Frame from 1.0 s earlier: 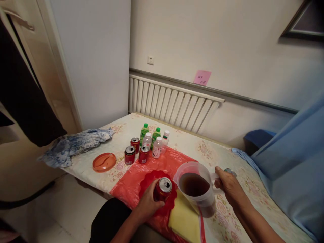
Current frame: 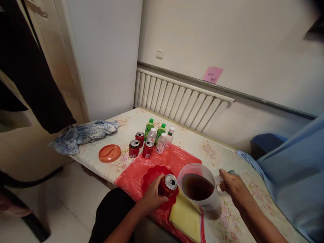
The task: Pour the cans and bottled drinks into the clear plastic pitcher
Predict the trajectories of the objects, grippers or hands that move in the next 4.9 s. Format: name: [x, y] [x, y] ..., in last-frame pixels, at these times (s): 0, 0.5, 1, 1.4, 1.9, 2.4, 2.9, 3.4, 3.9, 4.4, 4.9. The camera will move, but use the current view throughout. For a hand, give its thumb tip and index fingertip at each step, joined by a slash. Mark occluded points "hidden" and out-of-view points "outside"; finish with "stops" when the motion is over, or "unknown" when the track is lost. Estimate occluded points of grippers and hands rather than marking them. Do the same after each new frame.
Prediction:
right hand: [219, 169]/[225, 189] [217, 169]/[224, 188] [215, 169]/[223, 188] [213, 169]/[223, 188] [212, 168]/[222, 187] stops

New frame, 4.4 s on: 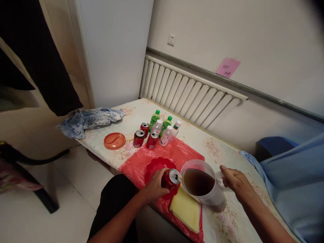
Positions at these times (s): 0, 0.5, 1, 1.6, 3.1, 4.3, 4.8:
clear plastic pitcher: [203, 186] [203, 186] [202, 185] [201, 184] [201, 185] [200, 157] [193, 155]
red can with silver top: [171, 179] [171, 179] [171, 180] [170, 179] [171, 179] [169, 174] [169, 173]
left hand: [167, 191]/[170, 170] [166, 191]/[169, 170] [166, 191]/[169, 170] [166, 191]/[169, 170] [167, 191]/[169, 169] [166, 185]/[168, 164] [166, 183]/[168, 163]

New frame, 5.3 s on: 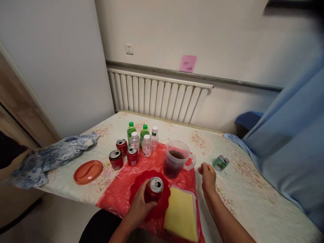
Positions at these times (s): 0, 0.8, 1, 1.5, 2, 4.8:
red can with silver top: [154, 190] [159, 193] [161, 195] [169, 201] [189, 200] [235, 166]
right hand: [202, 165]/[201, 171] [179, 208]/[179, 206] [169, 213]/[170, 191] [170, 220]/[170, 192] [193, 214]/[192, 191] [215, 185]/[212, 183]

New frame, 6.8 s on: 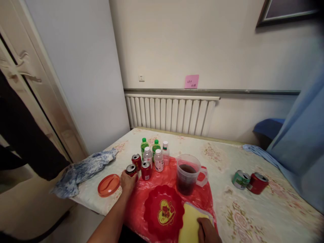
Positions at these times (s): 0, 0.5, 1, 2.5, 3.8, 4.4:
red can with black band and yellow lettering: hidden [129, 172] hidden [154, 190] [161, 198] [161, 199]

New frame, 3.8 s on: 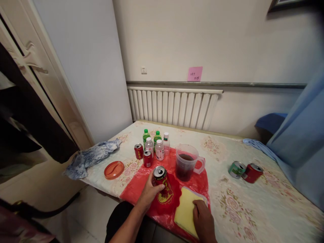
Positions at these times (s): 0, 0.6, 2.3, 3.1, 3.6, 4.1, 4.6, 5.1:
clear plastic pitcher: [186, 163] [186, 163] [184, 161] [184, 164] [184, 171] [181, 173] [182, 176] [181, 177]
red can with black band and yellow lettering: [160, 180] [160, 181] [163, 172] [162, 173] [161, 174] stops
left hand: [165, 185]/[160, 169] [164, 186]/[158, 171] [164, 177]/[163, 164] [162, 179]/[163, 165] [161, 181]/[163, 165] [161, 183]/[163, 166] stops
right hand: [196, 207]/[193, 204] [196, 207]/[193, 204] [202, 153]/[200, 166] [198, 148]/[200, 160] [197, 152]/[201, 167] [192, 154]/[199, 169] [193, 157]/[200, 172] [191, 158]/[198, 172]

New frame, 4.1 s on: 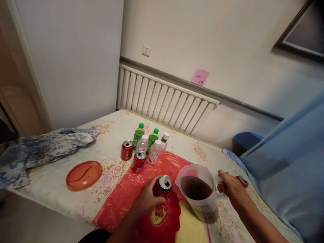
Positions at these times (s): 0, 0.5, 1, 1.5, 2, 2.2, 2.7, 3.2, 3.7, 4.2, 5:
clear plastic pitcher: [198, 192] [198, 196] [195, 196] stops
right hand: [217, 170]/[223, 189] [216, 173]/[224, 193] [212, 173]/[220, 192] [211, 173]/[219, 192] stops

